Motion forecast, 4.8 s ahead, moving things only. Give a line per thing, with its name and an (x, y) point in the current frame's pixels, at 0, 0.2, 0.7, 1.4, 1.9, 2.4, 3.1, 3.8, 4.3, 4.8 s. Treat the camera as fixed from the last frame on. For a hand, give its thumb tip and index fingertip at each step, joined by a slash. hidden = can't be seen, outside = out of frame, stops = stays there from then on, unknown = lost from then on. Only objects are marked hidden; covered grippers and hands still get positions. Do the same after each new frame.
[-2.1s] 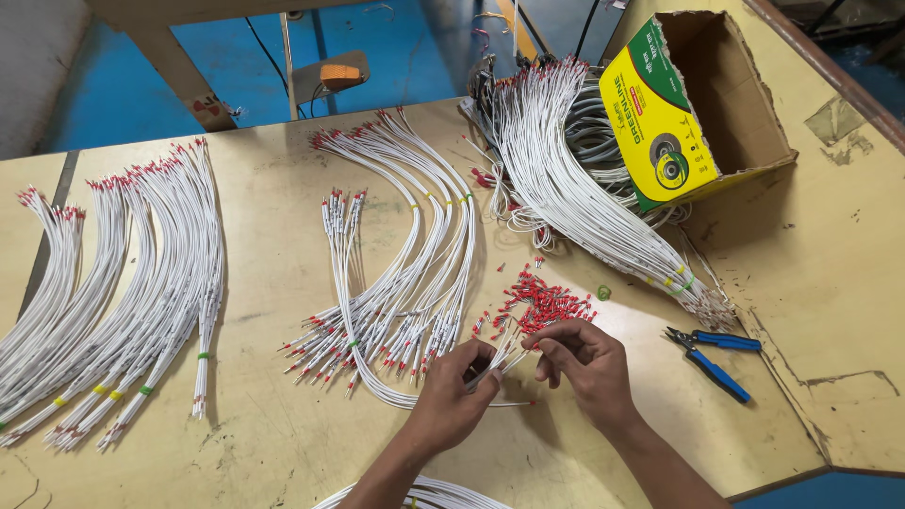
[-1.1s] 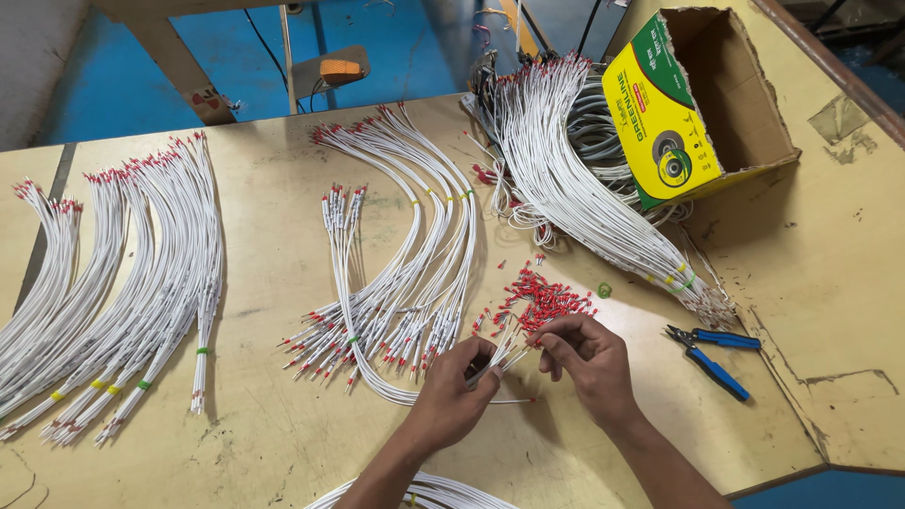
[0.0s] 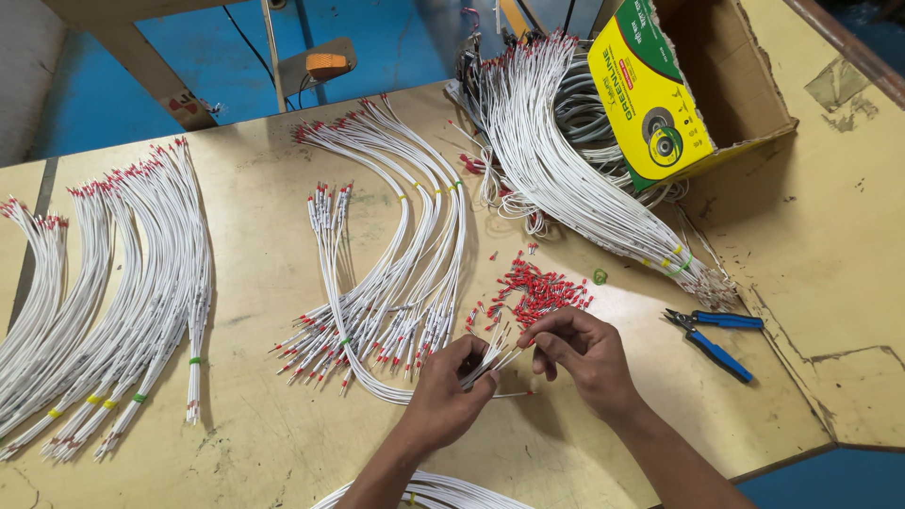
bundle of white wires with green band: (361, 373) (356, 372) (353, 370) (355, 377) (356, 392) (354, 409) (340, 401) (326, 393) stops
left hand: (494, 375)/(486, 368) (490, 373)/(484, 366) (487, 372)/(479, 365) (498, 374)/(485, 371) (494, 376)/(477, 373) (504, 385)/(497, 393) (498, 392)/(479, 389) (485, 390)/(479, 396) (488, 393)/(476, 403) (486, 396)/(466, 395)
right hand: (544, 337)/(537, 333) (539, 337)/(533, 332) (537, 337)/(530, 332) (532, 358)/(526, 350) (534, 368)/(532, 364) (524, 379)/(527, 375) (523, 371)/(523, 366) (519, 368)/(512, 357) (517, 373)/(516, 374) (514, 369)/(513, 368)

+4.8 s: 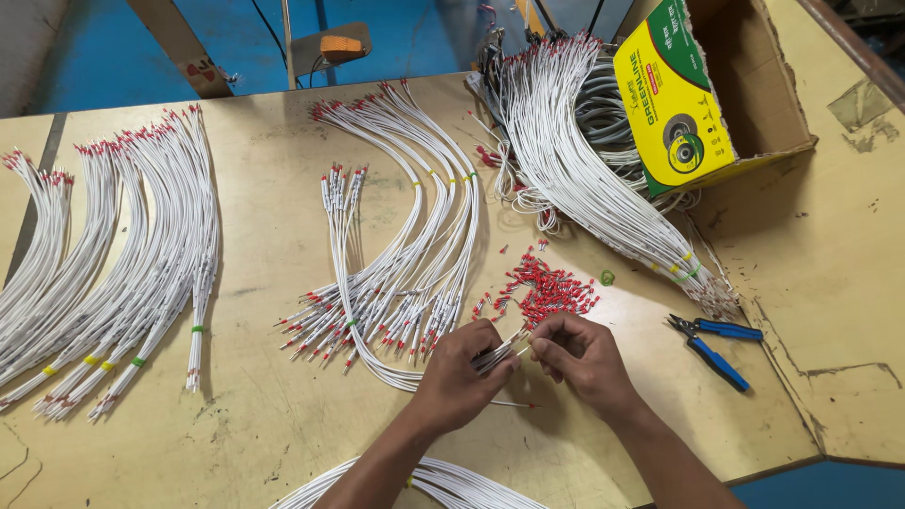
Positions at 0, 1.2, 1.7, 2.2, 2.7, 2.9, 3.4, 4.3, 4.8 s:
small red wire ferrule: hidden (526, 329) (526, 328) (520, 340) (522, 344) (527, 350) (538, 367) stops
small red wire ferrule: hidden hidden hidden hidden hidden hidden (564, 339) (537, 328) (528, 336)
left hand: (514, 364)/(495, 363) (510, 360)/(500, 361) (512, 359)/(501, 361) (513, 359)/(501, 360) (515, 362)/(500, 361) (519, 357)/(509, 347) stops
right hand: (537, 345)/(535, 344) (544, 332)/(541, 322) (542, 335)/(539, 324) (535, 342)/(531, 330) (537, 344)/(534, 326) (571, 316)/(568, 310) (569, 350)/(578, 346) (557, 331)/(552, 322) (541, 339)/(541, 330)

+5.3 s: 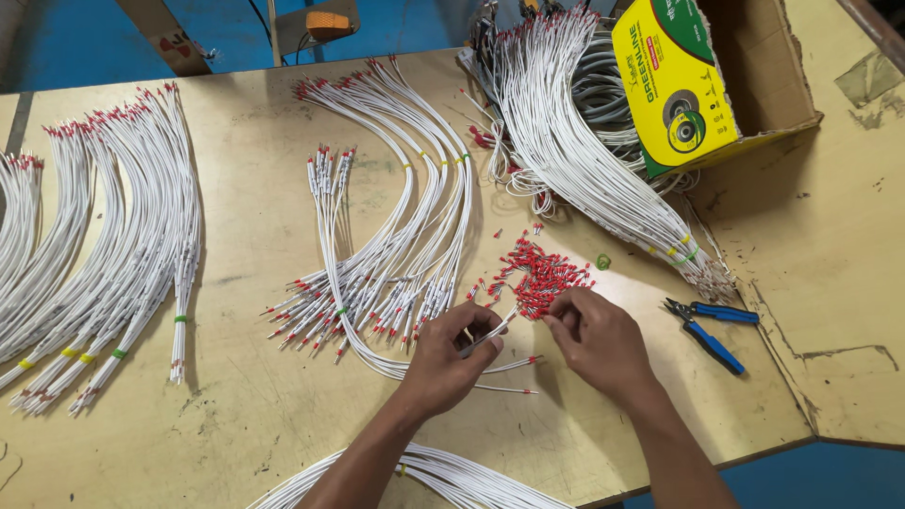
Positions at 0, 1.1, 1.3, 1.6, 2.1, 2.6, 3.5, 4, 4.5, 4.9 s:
bundle of white wires with green band: (355, 344) (356, 346) (357, 345) (357, 345) (357, 346) (357, 346) (350, 344) (324, 311) (351, 349) (349, 348)
left hand: (497, 342)/(496, 329) (501, 342)/(501, 331) (502, 346)/(502, 334) (503, 347)/(502, 338) (502, 347)/(504, 337) (502, 347)/(502, 337) (494, 346)/(491, 334) (470, 347)/(469, 334) (490, 346)/(488, 336) (493, 346)/(491, 338)
right hand: (549, 324)/(557, 314) (555, 319)/(548, 303) (552, 315)/(544, 306) (556, 315)/(548, 305) (555, 313)/(545, 305) (547, 320)/(539, 310) (561, 331)/(569, 328) (554, 329)/(564, 329) (532, 320)/(525, 312) (548, 311)/(543, 306)

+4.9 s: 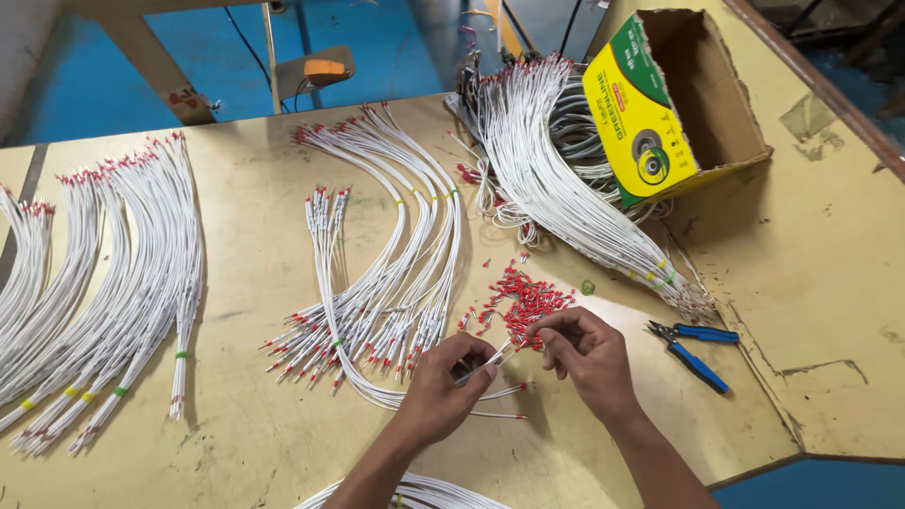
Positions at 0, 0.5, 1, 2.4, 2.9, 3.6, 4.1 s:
right hand: (544, 333)/(538, 328) (536, 339)/(531, 332) (535, 342)/(533, 335) (524, 351)/(520, 342) stops

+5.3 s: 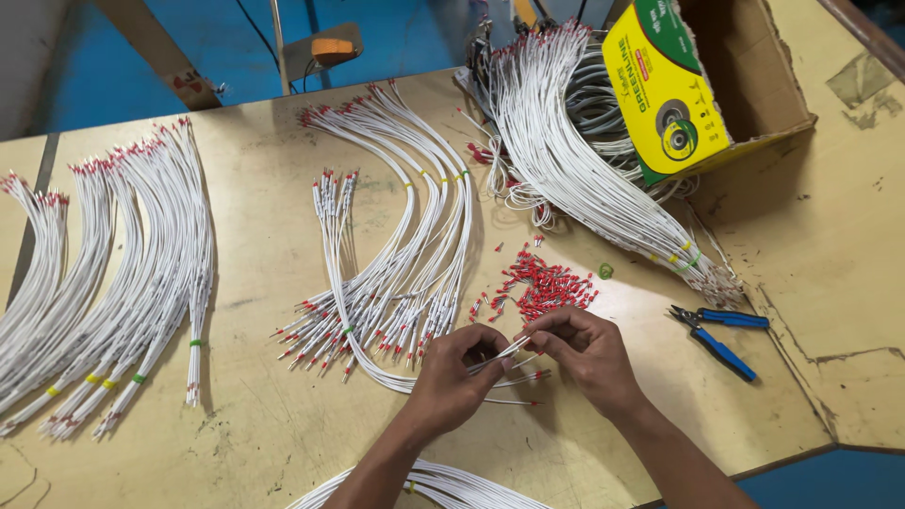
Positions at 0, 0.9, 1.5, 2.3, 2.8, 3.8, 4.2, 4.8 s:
small red wire ferrule: hidden hidden hidden hidden (555, 317) (531, 331) hidden hidden
right hand: (536, 338)/(531, 330) (529, 347)/(526, 338) (523, 348)/(521, 335) (565, 335)/(572, 331) (566, 321)/(562, 312) (548, 328)/(542, 320) (561, 328)/(553, 318) (569, 327)/(572, 321)

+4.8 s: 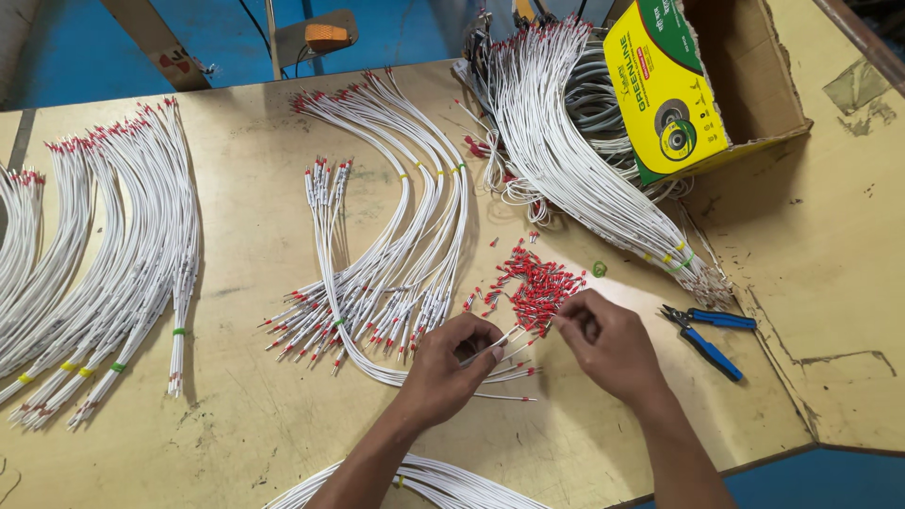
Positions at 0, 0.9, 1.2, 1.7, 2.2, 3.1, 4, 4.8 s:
small red wire ferrule: hidden hidden hidden (530, 321) (524, 327) (513, 336) hidden hidden
right hand: (557, 323)/(559, 317) (539, 336)/(547, 329) (548, 319)/(558, 319) (548, 324)/(540, 310) (539, 328)/(529, 319) (525, 341)/(523, 328) (556, 329)/(568, 325) (548, 323)/(544, 316)

